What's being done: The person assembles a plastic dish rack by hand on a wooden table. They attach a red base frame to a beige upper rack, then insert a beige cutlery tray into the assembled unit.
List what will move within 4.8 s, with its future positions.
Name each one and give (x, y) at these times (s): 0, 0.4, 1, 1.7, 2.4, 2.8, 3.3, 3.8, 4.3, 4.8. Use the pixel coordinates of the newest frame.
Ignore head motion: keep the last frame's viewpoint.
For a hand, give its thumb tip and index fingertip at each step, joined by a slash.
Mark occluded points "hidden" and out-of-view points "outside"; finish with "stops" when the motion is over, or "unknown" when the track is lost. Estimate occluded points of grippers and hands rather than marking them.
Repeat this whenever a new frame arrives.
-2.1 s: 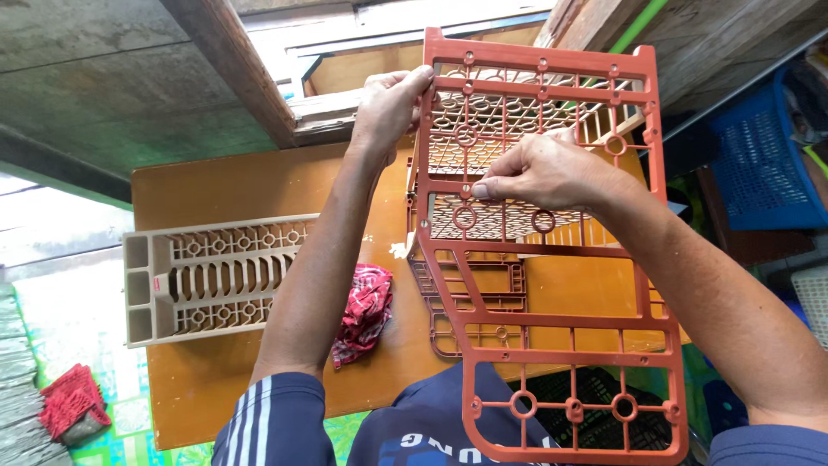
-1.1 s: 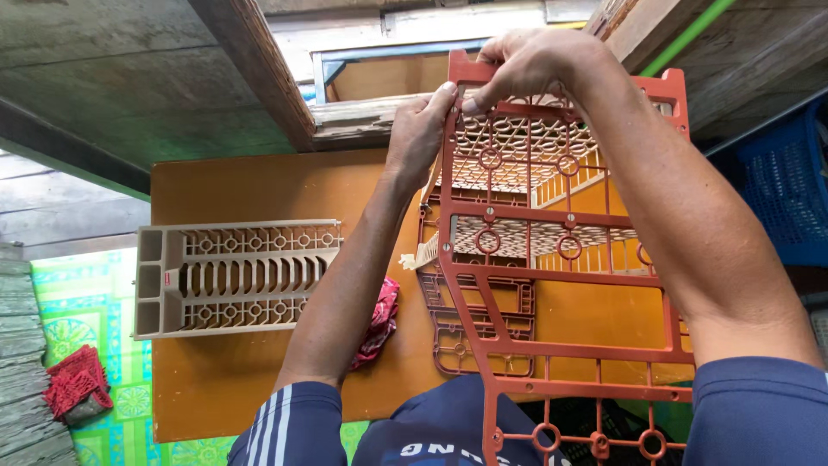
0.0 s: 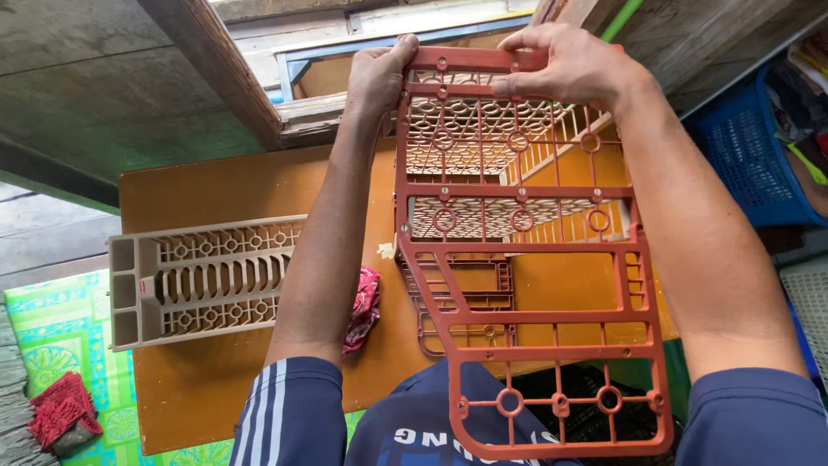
red and beige dish rack: (524, 233) (524, 234) (517, 229) (506, 224) (503, 219) (507, 213) (507, 213) (501, 215) (521, 230) (520, 227)
left hand: (412, 36)/(423, 64) (439, 64)/(432, 65) (437, 68)/(436, 65) (415, 38)/(429, 56) (385, 38)/(397, 56) (371, 205)/(387, 183) (385, 216)/(393, 205) (405, 195)/(414, 205) (408, 189)/(419, 205) (405, 185)/(419, 201)
right hand: (490, 93)/(496, 49) (504, 96)/(516, 48) (552, 58)/(550, 49) (613, 48)/(590, 62) (645, 103)/(615, 102) (582, 255)/(574, 230) (535, 267)/(539, 242) (536, 242)/(533, 238) (662, 200)/(619, 200) (651, 207)/(617, 204)

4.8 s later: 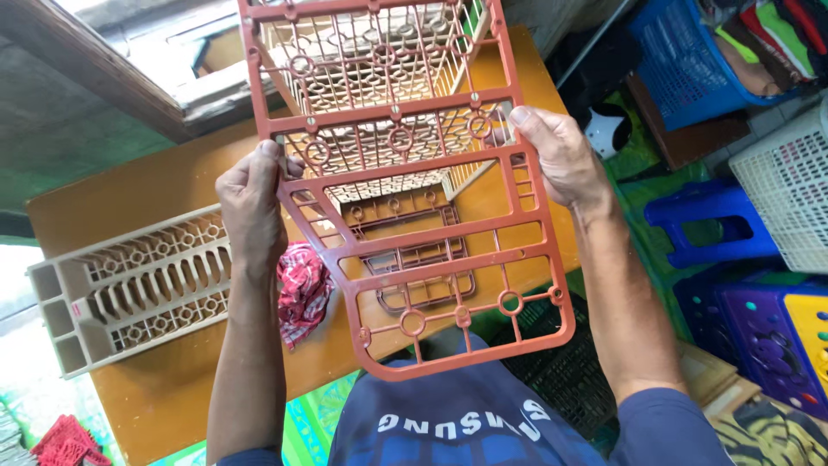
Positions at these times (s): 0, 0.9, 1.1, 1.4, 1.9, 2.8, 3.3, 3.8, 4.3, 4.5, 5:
red and beige dish rack: (404, 168) (410, 156) (409, 146) (402, 135) (399, 137) (420, 154) stops
beige cutlery and plate tray: (140, 290) (140, 290) (140, 290) (140, 290) (140, 290) (140, 290) (114, 289) (128, 273) (147, 288) (151, 286) (237, 257)
left hand: (265, 149)/(290, 164) (262, 83)/(291, 94) (257, 77)/(287, 99) (261, 94)/(283, 105) (259, 97)/(281, 114) (180, 326)/(128, 360) (161, 325)/(129, 329) (186, 303)/(148, 290) (190, 314)/(161, 300) (192, 315)/(162, 302) (309, 315)/(305, 294)
right hand: (521, 117)/(495, 124) (522, 86)/(485, 99) (516, 69)/(487, 85) (510, 67)/(480, 80) (508, 64)/(485, 72) (452, 233)/(448, 235) (335, 267)/(338, 257) (306, 263)/(299, 238) (336, 277)/(326, 256) (331, 261)/(328, 248) (374, 244)/(376, 241)

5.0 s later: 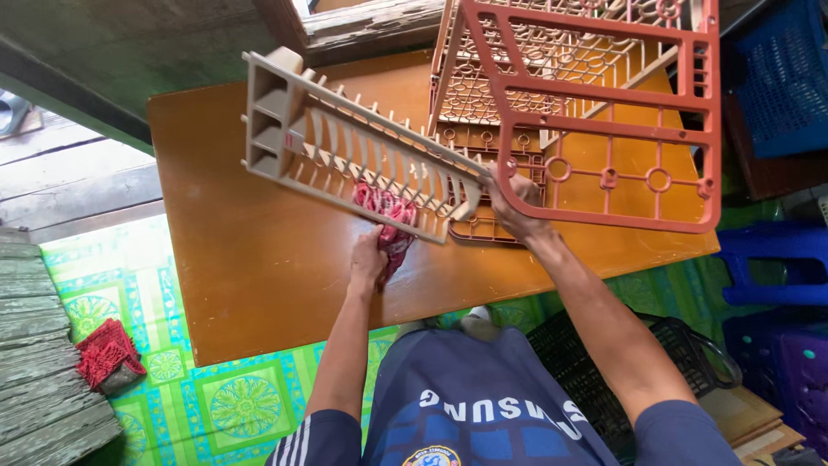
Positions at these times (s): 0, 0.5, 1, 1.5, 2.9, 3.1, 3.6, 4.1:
beige cutlery and plate tray: (362, 155) (399, 163) (462, 186) (453, 186) (562, 140) (561, 136) (539, 152) (472, 190)
red checkered cloth: (388, 233) (331, 216) stops
left hand: (379, 247)/(379, 226) (292, 174)/(279, 155) (362, 197)/(362, 188) (360, 219)/(360, 205) (456, 230)/(459, 230) (454, 227)/(453, 226) (434, 230)/(422, 230) (372, 226)/(366, 219)
right hand: (489, 176)/(487, 174) (536, 185)/(521, 176) (551, 160)/(550, 136) (575, 195)/(574, 201) (656, 108)/(647, 106) (658, 104)/(647, 100) (637, 126)/(628, 117) (563, 187)/(555, 175)

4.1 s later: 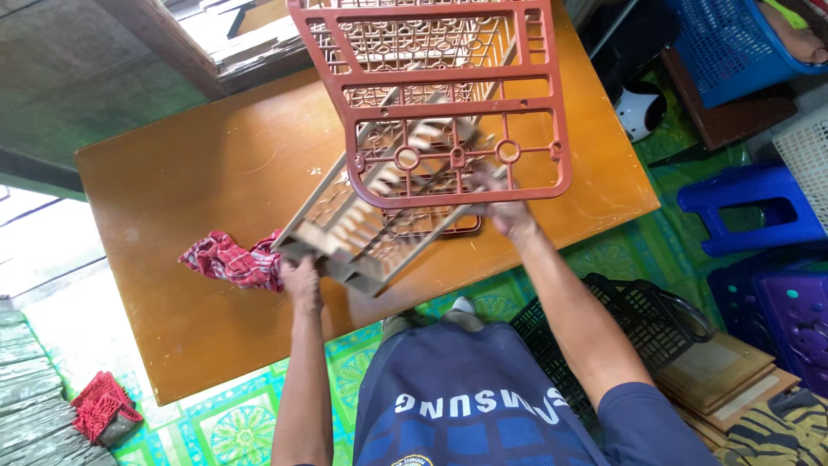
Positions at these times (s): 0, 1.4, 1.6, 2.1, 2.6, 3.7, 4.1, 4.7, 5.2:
red and beige dish rack: (440, 84) (440, 84) (440, 84) (440, 84) (455, 62) (445, 69) (444, 80) (434, 102) (431, 93)
beige cutlery and plate tray: (382, 201) (265, 242) (262, 238) (251, 228) stops
left hand: (309, 249)/(303, 243) (207, 315)/(214, 318) (208, 310)/(205, 319) (295, 169)/(280, 155) (341, 86)/(350, 75) (348, 26)/(357, 36) (348, 33)/(358, 43) (351, 78)/(359, 88) (343, 72)/(352, 87)
right hand: (482, 179)/(475, 168) (335, 209)/(332, 209) (340, 201)/(335, 201) (495, 129)/(508, 111) (508, 84)/(504, 89) (535, 4)/(528, 34) (526, 8)/(525, 42) (501, 50)/(502, 80) (503, 54)/(498, 74)

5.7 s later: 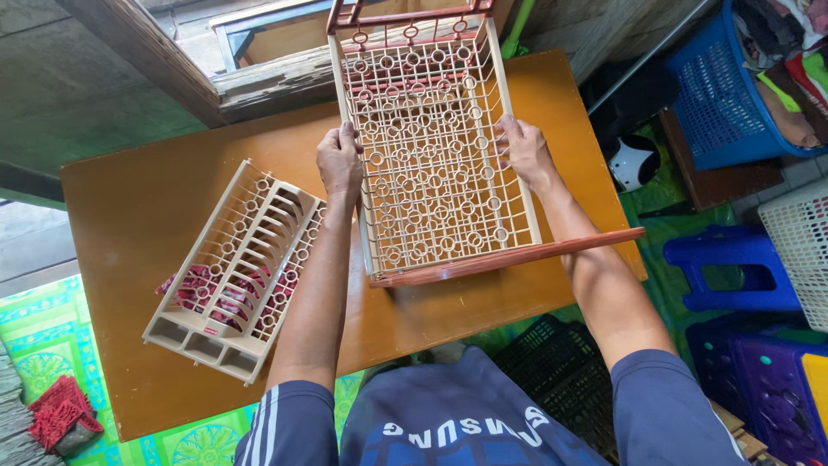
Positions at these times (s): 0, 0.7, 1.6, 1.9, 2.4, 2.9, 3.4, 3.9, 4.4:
red and beige dish rack: (431, 153) (433, 161) (423, 173) stops
beige cutlery and plate tray: (239, 269) (226, 281) (202, 208) (181, 156) (315, 116) (438, 111) (576, 91) (582, 88) (547, 104)
left hand: (346, 123)/(358, 137) (289, 184)/(280, 178) (140, 181)/(146, 181) (46, 99)/(60, 92) (135, 23)/(148, 25) outside (392, 75)/(401, 61) (351, 155)/(361, 145) (387, 146)/(396, 123)
right hand: (507, 116)/(496, 129) (523, 127)/(512, 134) (588, 132)/(567, 133) (592, 100)/(567, 100) (523, 100)/(502, 65) (529, 74)/(544, 12) (654, 48)/(648, 22) (644, 70)/(637, 46) (613, 75)/(603, 47)

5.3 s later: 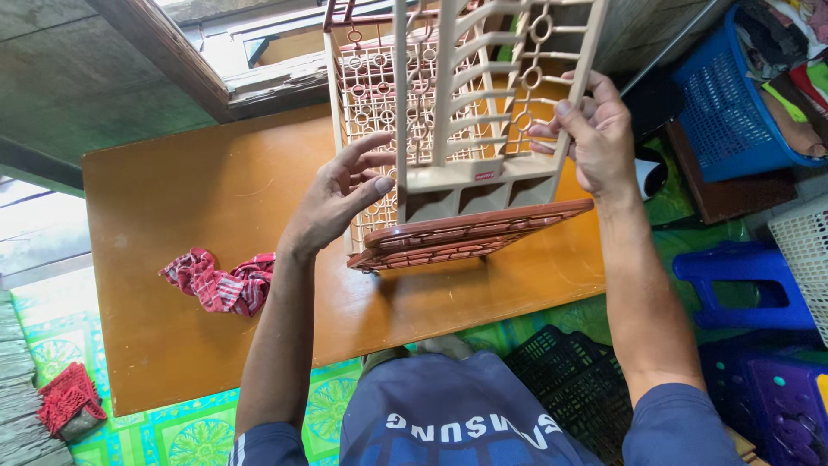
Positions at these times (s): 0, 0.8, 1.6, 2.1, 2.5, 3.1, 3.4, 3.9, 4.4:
beige cutlery and plate tray: (485, 104) (449, 109) (446, 115) (443, 118) (440, 113) (443, 119) (440, 123) (441, 126) (447, 129)
left hand: (387, 182)/(387, 138) (384, 160)/(392, 145) (378, 148)/(388, 139) (369, 145)/(381, 161) (349, 71)/(349, 69) (372, 43)/(377, 36) (369, 50)/(370, 36) (364, 54)/(367, 41) (362, 39)/(375, 55)
right hand: (561, 105)/(566, 79) (523, 124)/(526, 101) (522, 124)/(523, 99) (520, 130)/(519, 108) (520, 134)/(522, 114) (519, 146)/(511, 127) (518, 153)/(510, 133) (516, 165)/(509, 144) (523, 152)/(513, 151)

